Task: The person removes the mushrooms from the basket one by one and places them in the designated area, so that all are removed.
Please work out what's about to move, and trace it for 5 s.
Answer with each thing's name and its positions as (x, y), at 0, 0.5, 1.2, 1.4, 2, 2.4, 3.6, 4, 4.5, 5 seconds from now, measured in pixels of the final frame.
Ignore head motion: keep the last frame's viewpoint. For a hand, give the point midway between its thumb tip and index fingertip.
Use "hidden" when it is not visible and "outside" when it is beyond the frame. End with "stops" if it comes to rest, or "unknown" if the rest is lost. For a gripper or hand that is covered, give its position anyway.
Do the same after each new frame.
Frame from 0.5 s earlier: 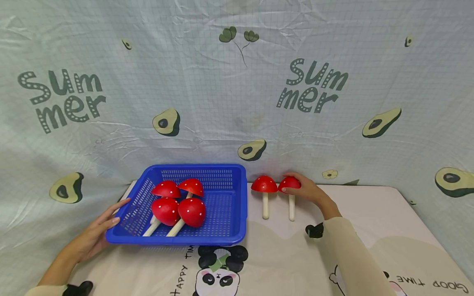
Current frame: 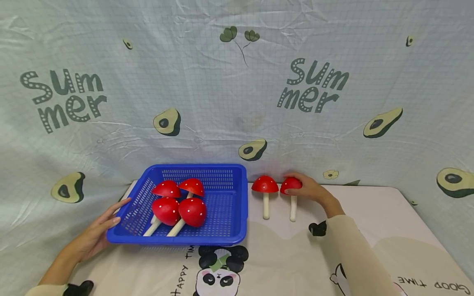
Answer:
right hand: (281, 185) (282, 184) (281, 182) (281, 183) (282, 186) (281, 184) (266, 178) (251, 184) (233, 187) (220, 193)

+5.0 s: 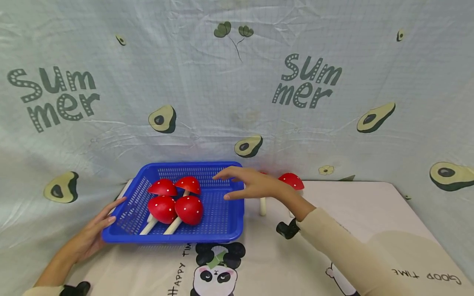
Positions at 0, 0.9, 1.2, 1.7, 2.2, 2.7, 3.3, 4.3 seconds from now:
red-capped toy mushroom: (186, 213) (186, 213) (186, 213) (186, 213) (185, 214) (185, 213) (189, 201) (206, 182)
right hand: (216, 190) (195, 192) (191, 194) (187, 199) (185, 207) (183, 209) (184, 197) (198, 175)

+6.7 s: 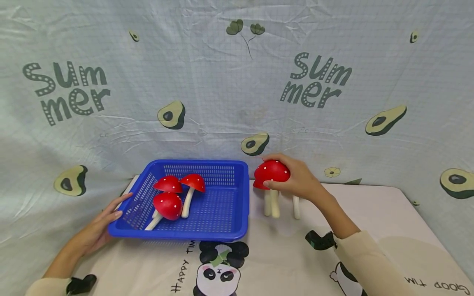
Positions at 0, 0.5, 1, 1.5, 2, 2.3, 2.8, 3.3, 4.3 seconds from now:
red-capped toy mushroom: (273, 180) (282, 183) (289, 185) (293, 186) (297, 187) (301, 187) (306, 187) (309, 188) (323, 189)
right hand: (262, 172) (270, 174) (278, 176) (283, 178) (288, 178) (292, 178) (296, 178) (298, 179) (313, 179)

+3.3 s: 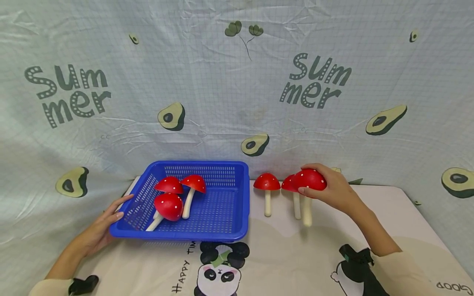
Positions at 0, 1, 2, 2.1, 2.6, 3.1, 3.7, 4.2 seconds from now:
red-capped toy mushroom: (309, 188) (323, 189) (327, 191) stops
right hand: (298, 179) (313, 179) (316, 182) stops

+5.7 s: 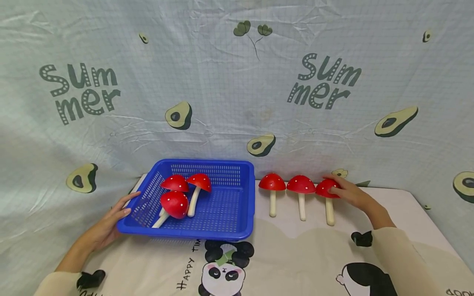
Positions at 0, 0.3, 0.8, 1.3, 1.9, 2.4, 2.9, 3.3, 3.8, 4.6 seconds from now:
right hand: (322, 184) (321, 184) (321, 191) (320, 187) (321, 185) (322, 182) (310, 175) (295, 175) (283, 175) (266, 178)

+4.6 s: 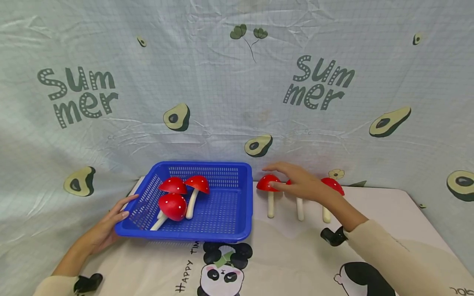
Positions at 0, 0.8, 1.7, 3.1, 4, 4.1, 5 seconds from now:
right hand: (264, 179) (242, 175) (222, 174) (208, 167) (202, 170) (202, 171) (197, 183)

